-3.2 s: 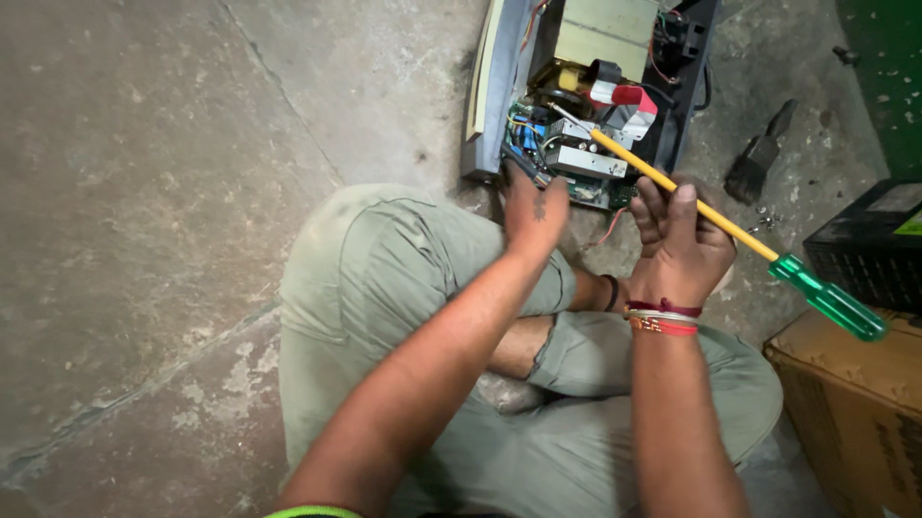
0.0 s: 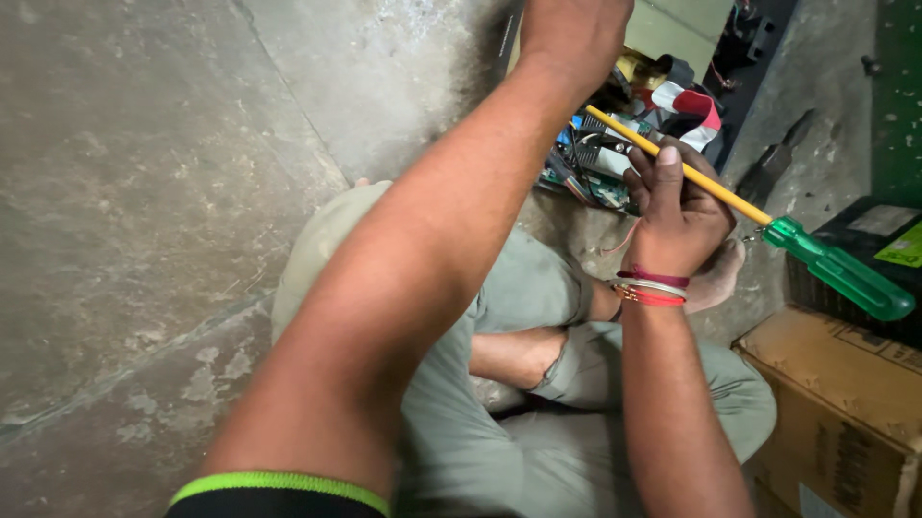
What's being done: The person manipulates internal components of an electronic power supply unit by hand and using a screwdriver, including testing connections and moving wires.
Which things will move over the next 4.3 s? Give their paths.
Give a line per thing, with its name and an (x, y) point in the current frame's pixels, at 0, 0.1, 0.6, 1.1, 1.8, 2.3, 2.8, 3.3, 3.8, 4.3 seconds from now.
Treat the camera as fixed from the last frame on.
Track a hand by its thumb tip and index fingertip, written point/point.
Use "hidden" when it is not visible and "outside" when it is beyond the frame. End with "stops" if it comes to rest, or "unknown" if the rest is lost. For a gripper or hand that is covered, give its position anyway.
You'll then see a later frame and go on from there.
screwdriver with green handle and yellow shaft: (738, 203) (738, 202) (736, 195) (705, 141) (678, 65) (703, 35) (642, 50) (651, 49) (657, 54) (655, 57)
right hand: (673, 152)/(669, 140) (673, 152)/(670, 140) (660, 142)/(657, 134) (625, 113)/(630, 105) (602, 71)/(630, 68) (637, 31)/(665, 56) (660, 42)/(666, 53) (681, 17)/(688, 50) (691, 52)/(691, 55) (691, 59)/(692, 70)

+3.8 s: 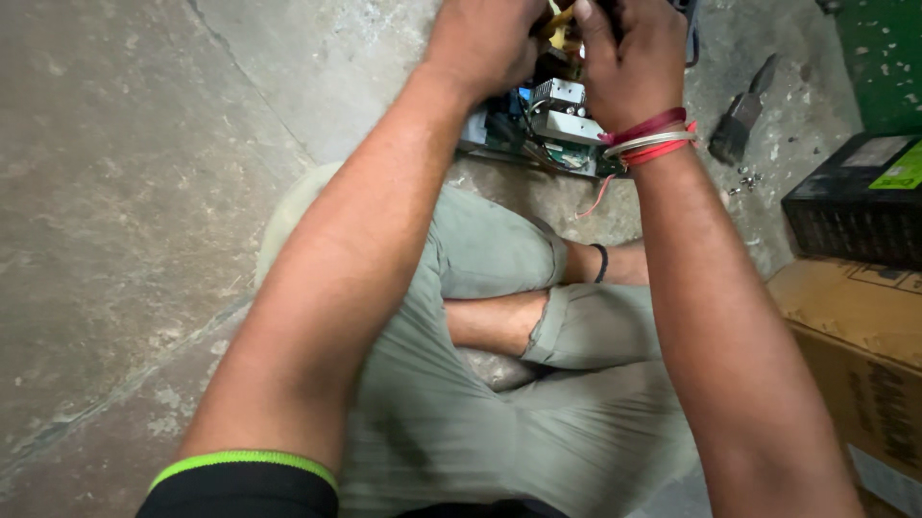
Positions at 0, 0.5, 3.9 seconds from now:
screwdriver with green handle and yellow shaft: (568, 14) (567, 17) (535, 30)
left hand: (530, 33)/(537, 17) (528, 36)/(537, 16) (528, 54)/(524, 38)

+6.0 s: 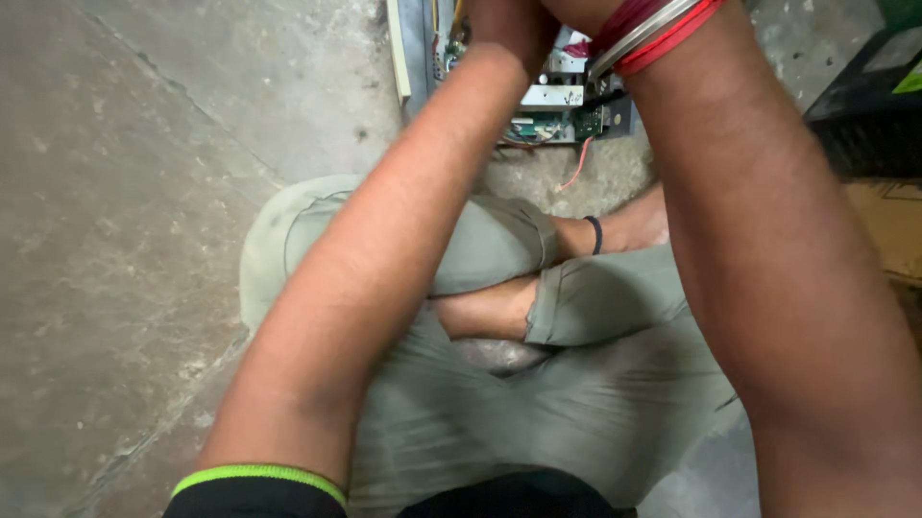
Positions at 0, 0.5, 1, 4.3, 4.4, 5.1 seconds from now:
screwdriver with green handle and yellow shaft: hidden hidden (673, 60) (738, 103) (735, 89) (749, 120)

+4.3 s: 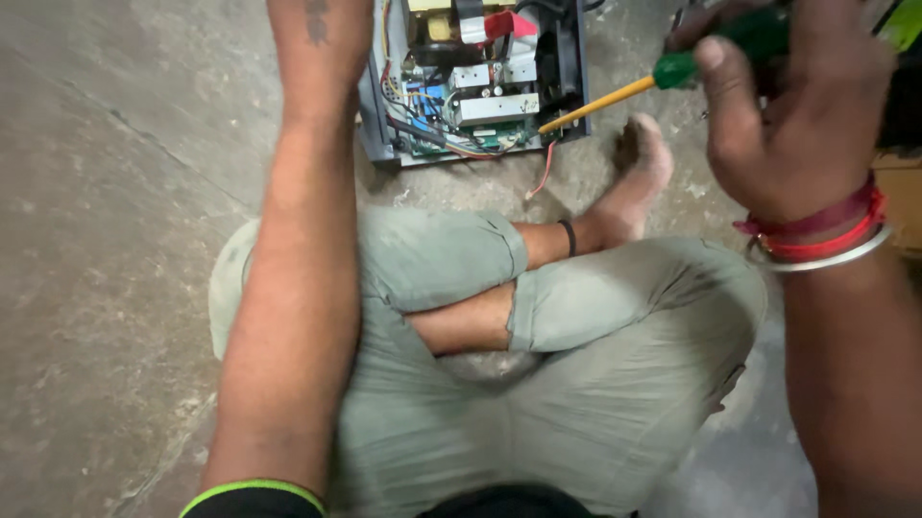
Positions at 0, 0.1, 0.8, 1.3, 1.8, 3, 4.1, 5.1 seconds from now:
screwdriver with green handle and yellow shaft: (644, 83) (639, 70) (677, 95) (818, 60) (749, 119) (786, 120) (758, 178) (806, 170)
right hand: (735, 44)/(729, 32) (727, 41)/(719, 27) (711, 61)/(739, 45) (844, 47)/(821, 33) (717, 127)/(740, 127) (729, 150)/(724, 136) (716, 167)/(730, 144) (899, 176)/(877, 149)

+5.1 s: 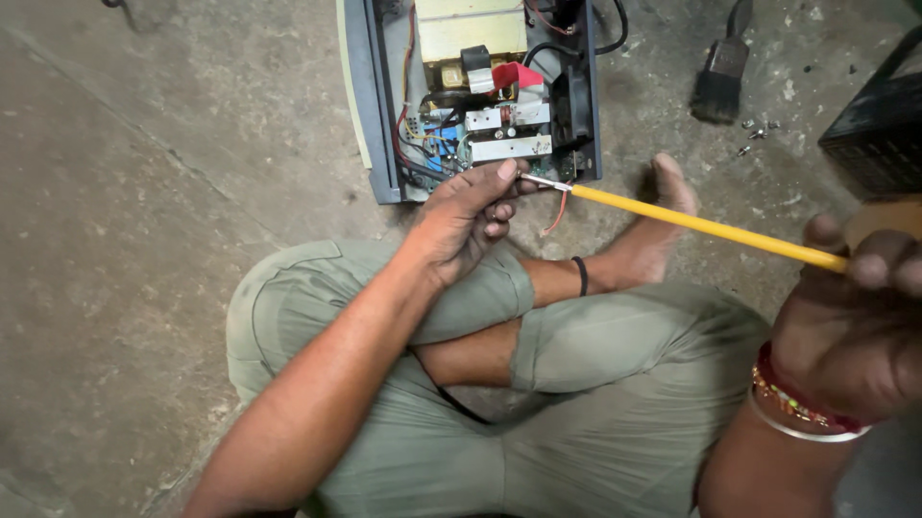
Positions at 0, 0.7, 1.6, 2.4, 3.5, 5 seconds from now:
screwdriver with green handle and yellow shaft: (800, 253) (778, 200) (783, 191) (820, 51) (719, 13) (683, 14)
small metal screw: (520, 176) (502, 151) (514, 137) (559, 55) hidden hidden
left hand: (504, 167)/(523, 170) (488, 152)/(505, 143) (452, 127)/(499, 131) (431, 151)/(448, 144) (403, 221)/(423, 204) (473, 155)/(469, 137)
right hand: (889, 272)/(870, 241) (720, 196)/(735, 180) (748, 183)/(762, 175) (778, 46)/(796, 45) (632, 39)/(639, 7) (612, 18)/outside

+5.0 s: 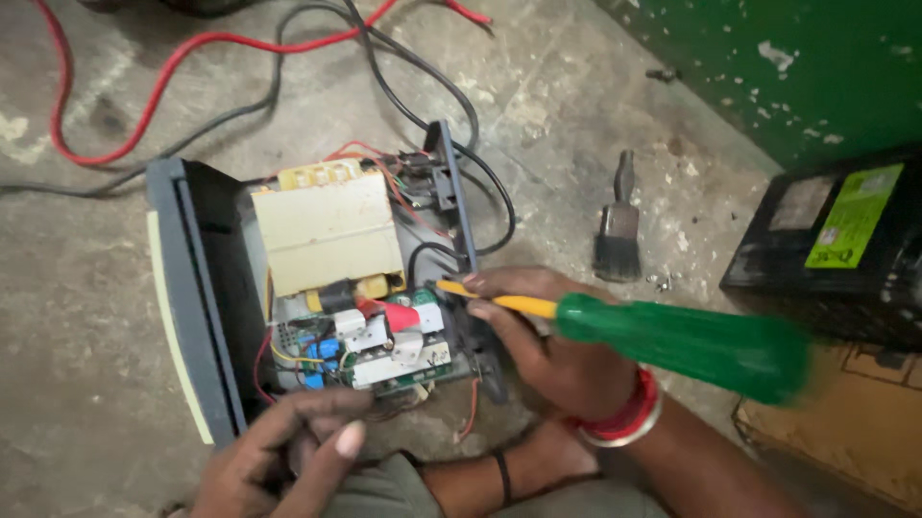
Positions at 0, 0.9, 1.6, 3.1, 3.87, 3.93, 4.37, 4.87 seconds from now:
screwdriver with green handle and yellow shaft: (550, 309) (620, 322) (498, 269) (507, 326) (467, 288) (466, 286) (465, 295) (548, 352)
open power supply unit: (324, 285) (324, 285) (324, 285) (324, 285) (324, 285) (324, 285) (324, 285) (288, 285)
left hand: (356, 428)/(351, 397) (363, 330)/(335, 317) (242, 372)/(227, 344) (316, 369)/(316, 346) (326, 365)/(318, 345) (325, 365)/(317, 345) (322, 364)/(313, 344) (213, 379)/(175, 363)
right hand: (479, 307)/(485, 287) (541, 326)/(544, 303) (443, 287)/(447, 271) (463, 340)/(466, 319) (458, 311)/(470, 285) (456, 311)/(468, 284) (455, 313)/(465, 292) (577, 319)/(562, 324)

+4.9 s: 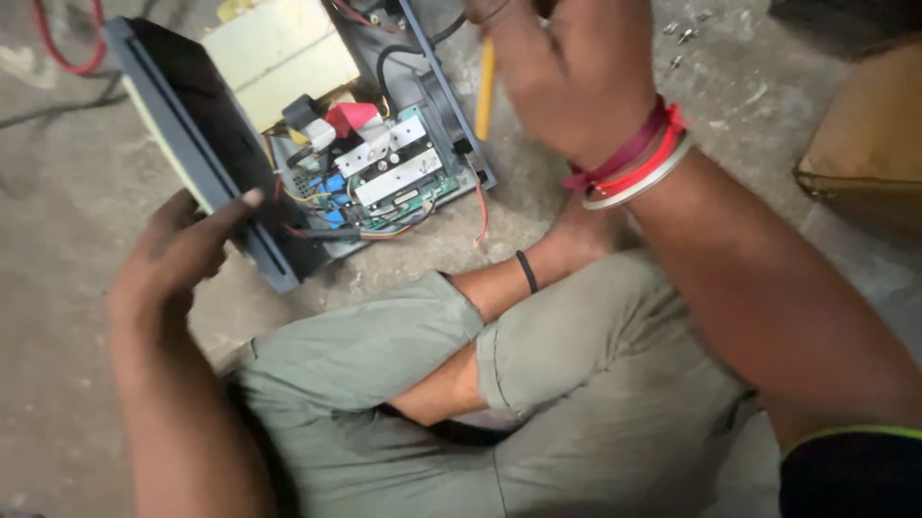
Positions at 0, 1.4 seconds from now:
screwdriver with green handle and yellow shaft: (488, 50) outside
open power supply unit: (295, 115) (318, 88)
left hand: (248, 199)/(227, 199) (233, 133)/(223, 119)
right hand: outside/(500, 12) (445, 79)/(479, 68)

